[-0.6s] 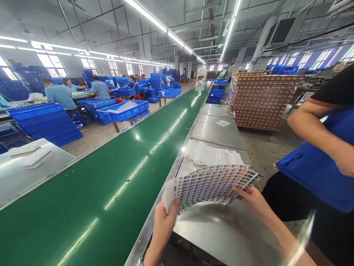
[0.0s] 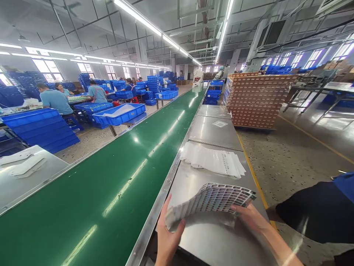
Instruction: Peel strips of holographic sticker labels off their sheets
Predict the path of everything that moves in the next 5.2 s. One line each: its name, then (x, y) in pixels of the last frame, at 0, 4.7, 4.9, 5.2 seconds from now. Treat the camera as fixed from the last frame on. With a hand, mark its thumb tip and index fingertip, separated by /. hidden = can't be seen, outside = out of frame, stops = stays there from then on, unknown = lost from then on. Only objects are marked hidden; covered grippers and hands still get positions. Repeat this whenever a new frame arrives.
stack of holographic sticker sheets: (210, 201) (217, 199) (190, 212) (188, 221)
left hand: (183, 217)/(175, 202) (198, 186)/(204, 175) (183, 194)/(187, 193) (178, 210)/(178, 210)

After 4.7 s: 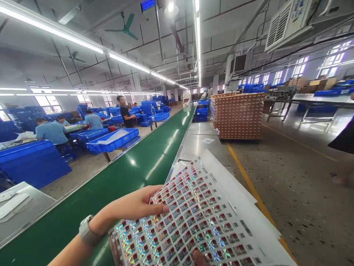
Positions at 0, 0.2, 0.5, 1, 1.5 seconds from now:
stack of holographic sticker sheets: (194, 222) (182, 241) (184, 254) (187, 254) (188, 255)
left hand: (170, 209)/(180, 198) (169, 220)/(175, 219) (171, 241)/(173, 240) (167, 247)/(163, 237) outside

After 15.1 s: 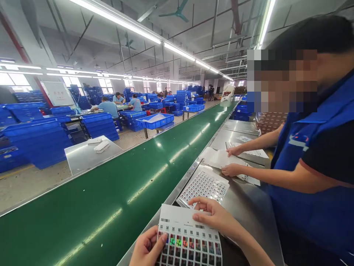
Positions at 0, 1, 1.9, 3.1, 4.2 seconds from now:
single holographic sticker sheet: (188, 242) (156, 238) (154, 244) (157, 248) (149, 254)
left hand: (167, 229)/(173, 229) (149, 222)/(143, 213) (148, 230)/(151, 230) (150, 240)/(152, 244) (141, 240)/(143, 245)
right hand: (192, 214)/(188, 207) (163, 218)/(159, 211) (153, 225)/(155, 232) (160, 234)/(160, 237) (168, 223)/(170, 230)

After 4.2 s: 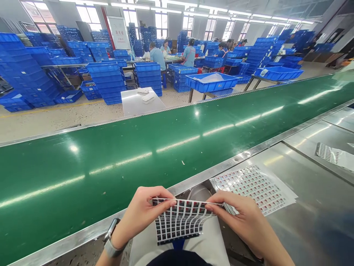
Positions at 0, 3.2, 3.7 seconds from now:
single holographic sticker sheet: (180, 217) (191, 202) (181, 216)
left hand: (174, 200)/(174, 205) (187, 199)/(184, 204) (174, 203)/(174, 207)
right hand: (208, 203)/(208, 210) (201, 201)/(202, 197) (193, 205)/(190, 201)

